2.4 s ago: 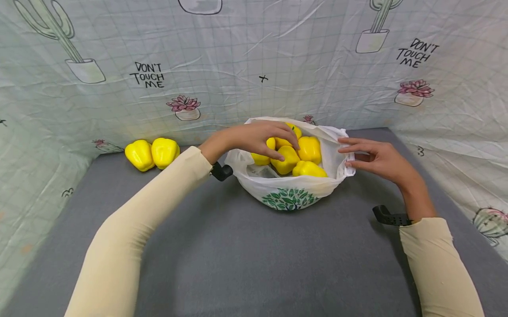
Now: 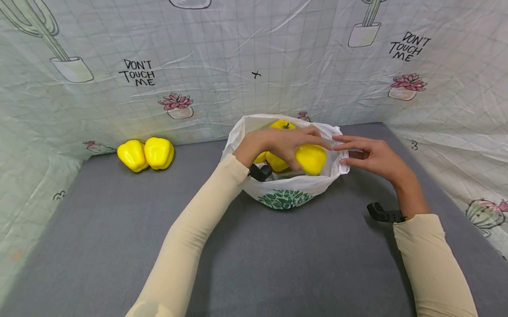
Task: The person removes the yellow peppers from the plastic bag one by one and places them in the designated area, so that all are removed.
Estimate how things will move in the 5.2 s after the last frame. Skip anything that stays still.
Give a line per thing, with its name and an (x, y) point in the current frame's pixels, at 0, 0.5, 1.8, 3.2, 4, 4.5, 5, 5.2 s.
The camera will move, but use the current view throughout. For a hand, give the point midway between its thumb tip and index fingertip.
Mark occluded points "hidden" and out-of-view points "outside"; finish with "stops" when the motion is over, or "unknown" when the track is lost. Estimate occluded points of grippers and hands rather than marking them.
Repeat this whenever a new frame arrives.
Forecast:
yellow bell pepper: (310, 158) (306, 146) (279, 131) (240, 146) (228, 147) (212, 144) (204, 145) (200, 144)
left hand: (317, 160) (311, 146) (282, 129) (240, 144) (225, 146) (209, 143) (200, 142) (197, 142)

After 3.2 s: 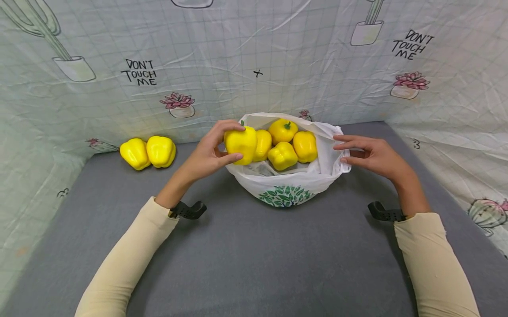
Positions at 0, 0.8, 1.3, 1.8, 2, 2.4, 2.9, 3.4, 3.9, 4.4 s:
yellow bell pepper: (241, 145) (230, 146) (214, 143) (206, 144) (202, 144) (196, 144) (193, 145) (189, 145) (186, 145) (184, 144)
left hand: (241, 143) (227, 146) (210, 142) (202, 141) (199, 141) (194, 140) (190, 141) (186, 139) stops

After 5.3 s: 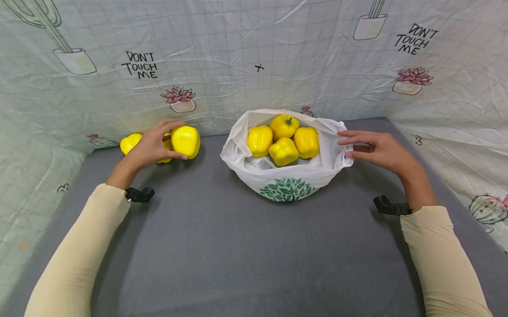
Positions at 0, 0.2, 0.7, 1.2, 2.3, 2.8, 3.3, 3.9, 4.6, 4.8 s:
left hand: (183, 141) (185, 143) (185, 145) (181, 145) (187, 142) (204, 134) (220, 127) (247, 120) (278, 129) (283, 132)

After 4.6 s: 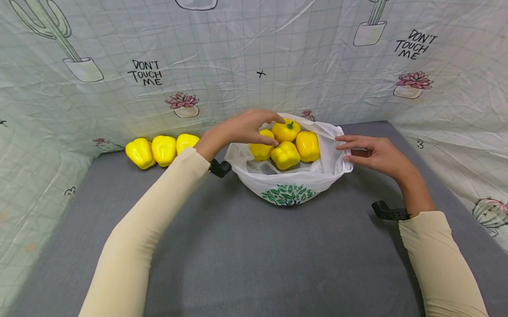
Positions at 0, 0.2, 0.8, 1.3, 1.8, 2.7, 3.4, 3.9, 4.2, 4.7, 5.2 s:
yellow bell pepper: (285, 155) (285, 155) (285, 155) (283, 158) (285, 160) (290, 154) (290, 146) (284, 143) (275, 144) (258, 147) (238, 148)
left hand: (280, 134) (285, 137) (291, 155) (290, 159) (291, 165) (295, 154) (293, 148) (286, 144) (275, 144) (258, 147) (238, 150)

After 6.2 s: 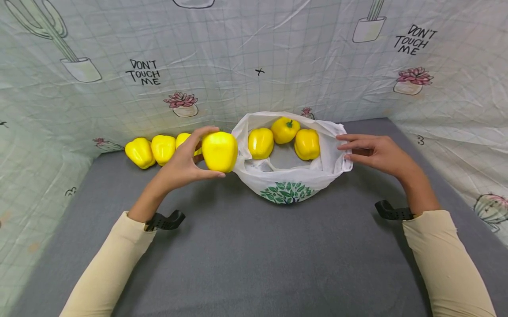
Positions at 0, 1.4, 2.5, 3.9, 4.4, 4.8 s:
yellow bell pepper: (220, 151) (206, 163) (193, 166) (162, 175) (155, 174) (149, 172)
left hand: (219, 152) (205, 164) (192, 166) (161, 175) (154, 174) (148, 172)

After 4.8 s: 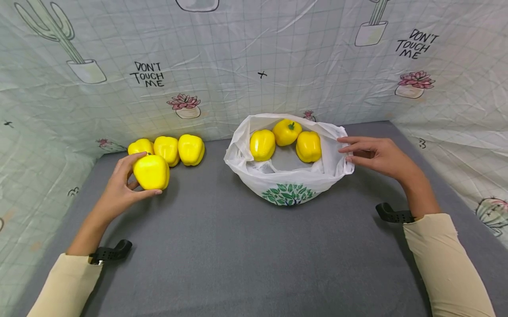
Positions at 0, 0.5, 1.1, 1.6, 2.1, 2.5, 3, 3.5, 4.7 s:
yellow bell pepper: (152, 173) (146, 173) (144, 175) (143, 178) (141, 180) (137, 181) (141, 180) stops
left hand: (151, 173) (144, 174) (140, 174) (139, 177) (137, 179) (133, 180) (135, 178) (136, 181) (136, 163)

